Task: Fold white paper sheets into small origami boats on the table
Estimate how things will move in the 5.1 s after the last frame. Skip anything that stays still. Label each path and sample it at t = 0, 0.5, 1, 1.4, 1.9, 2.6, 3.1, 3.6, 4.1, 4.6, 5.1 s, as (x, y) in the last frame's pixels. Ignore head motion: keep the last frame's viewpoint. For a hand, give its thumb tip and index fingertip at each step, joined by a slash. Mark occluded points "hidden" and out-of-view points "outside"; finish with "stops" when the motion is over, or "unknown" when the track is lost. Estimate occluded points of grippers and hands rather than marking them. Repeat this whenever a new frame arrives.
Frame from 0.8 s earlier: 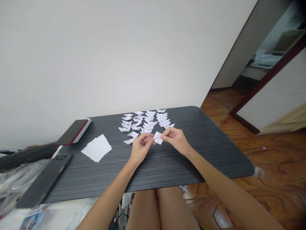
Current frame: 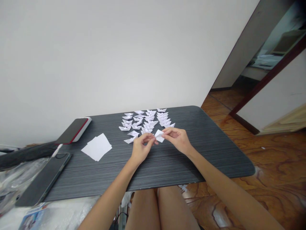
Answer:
white origami paper boat: (159, 136) (159, 137) (159, 141) (159, 140) (159, 141) (162, 138) (158, 139) (158, 143) stops
left hand: (156, 140)/(155, 139) (156, 137)/(155, 136) (158, 141)/(159, 138) (157, 139)/(158, 139) (158, 138)/(159, 139) (157, 138)/(158, 142) (155, 141)/(157, 141) (155, 143)/(156, 144) (155, 143)/(158, 143) (149, 154)/(157, 147) (157, 148)/(159, 143)
right hand: (162, 137)/(164, 136) (161, 138)/(163, 139) (160, 140)/(163, 140) (160, 139)/(160, 136) (160, 138)/(160, 138) (161, 135)/(164, 139) (161, 140)/(159, 142) (161, 144)/(160, 143) (161, 143)/(160, 143) (171, 153)/(160, 147) (167, 148)/(162, 146)

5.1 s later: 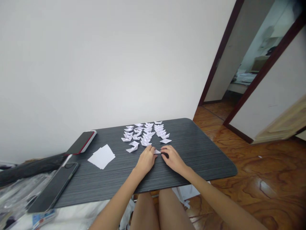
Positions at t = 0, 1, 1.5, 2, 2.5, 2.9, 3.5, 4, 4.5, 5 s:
white origami paper boat: (157, 151) (154, 144) (155, 144) (157, 146) (155, 149) stops
left hand: (155, 154)/(157, 151) (153, 143)/(154, 142) (157, 146)/(157, 144) (158, 147)/(158, 148) (155, 145)/(153, 154) (155, 147)/(154, 154) (157, 150)/(156, 156) (154, 148)/(152, 155) (154, 148)/(155, 148) (154, 149)/(155, 147)
right hand: (163, 155)/(159, 153) (158, 144)/(153, 144) (157, 145)/(156, 143) (156, 144)/(157, 145) (155, 149)/(157, 153) (155, 148)/(157, 155) (156, 145)/(157, 153) (155, 146)/(156, 151) (154, 146)/(152, 146) (155, 147)/(154, 147)

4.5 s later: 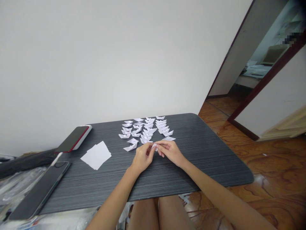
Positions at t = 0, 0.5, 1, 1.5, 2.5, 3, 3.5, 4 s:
right hand: (156, 147)/(154, 146) (157, 148)/(155, 147) (159, 148)/(157, 148) (160, 150)/(154, 147) (163, 149)/(156, 149) (162, 149)/(157, 148) (160, 149)/(157, 150) (159, 148)/(156, 146)

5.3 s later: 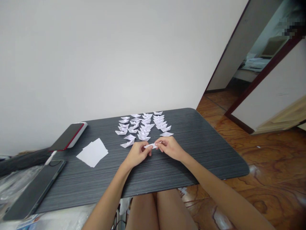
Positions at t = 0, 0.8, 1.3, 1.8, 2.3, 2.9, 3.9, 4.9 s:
white origami paper boat: (153, 146) (152, 142) (150, 142) (124, 135) (120, 137) stops
white paper sheet: (94, 152) (94, 152) (94, 152) (94, 152) (91, 154) (90, 160) (87, 165) (155, 131)
left hand: (153, 146)/(151, 154) (147, 143)/(147, 149) (147, 143)/(149, 145) (96, 159)/(98, 154) (95, 164)/(94, 157) (88, 169)/(92, 161) (79, 166)/(82, 161) (143, 122)/(151, 125)
right hand: (155, 144)/(154, 148) (158, 140)/(155, 141) (157, 144)/(154, 144) (122, 136)/(123, 136) (121, 136)/(123, 135) (139, 138)/(139, 139) (158, 148)/(155, 146) (158, 127)/(153, 125)

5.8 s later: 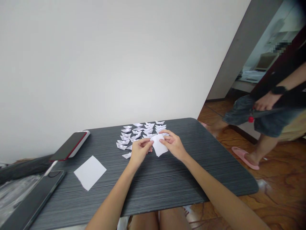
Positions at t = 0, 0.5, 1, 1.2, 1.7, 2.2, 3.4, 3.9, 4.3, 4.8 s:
left hand: (154, 141)/(153, 141) (153, 141)/(155, 141) (154, 142)/(155, 139) (157, 145)/(158, 144) (150, 140)/(150, 137) (150, 140)/(151, 139) (155, 142)/(154, 152) (159, 144)/(158, 153) (166, 151)/(162, 153) (158, 144)/(157, 144)
right hand: (161, 140)/(160, 134) (160, 141)/(161, 140) (160, 140)/(162, 140) (163, 137)/(165, 137) (160, 142)/(159, 140) (160, 142)/(159, 140) (160, 141)/(159, 147) (163, 139)/(162, 146) (166, 137)/(164, 141) (163, 138)/(161, 142)

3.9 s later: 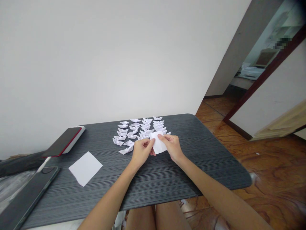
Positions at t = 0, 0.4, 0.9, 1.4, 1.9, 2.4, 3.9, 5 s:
left hand: (156, 140)/(154, 149) (163, 147)/(159, 149) (155, 140)/(154, 140) (151, 140)/(151, 139) (152, 142)/(153, 134) (154, 144)/(154, 132) (153, 142)/(155, 141) (155, 144)/(155, 140)
right hand: (159, 135)/(159, 142) (163, 133)/(161, 137) (160, 134)/(158, 138) (158, 139)/(155, 141) (161, 141)/(155, 139) (157, 139)/(155, 134) (157, 140)/(156, 138) (159, 138)/(157, 140)

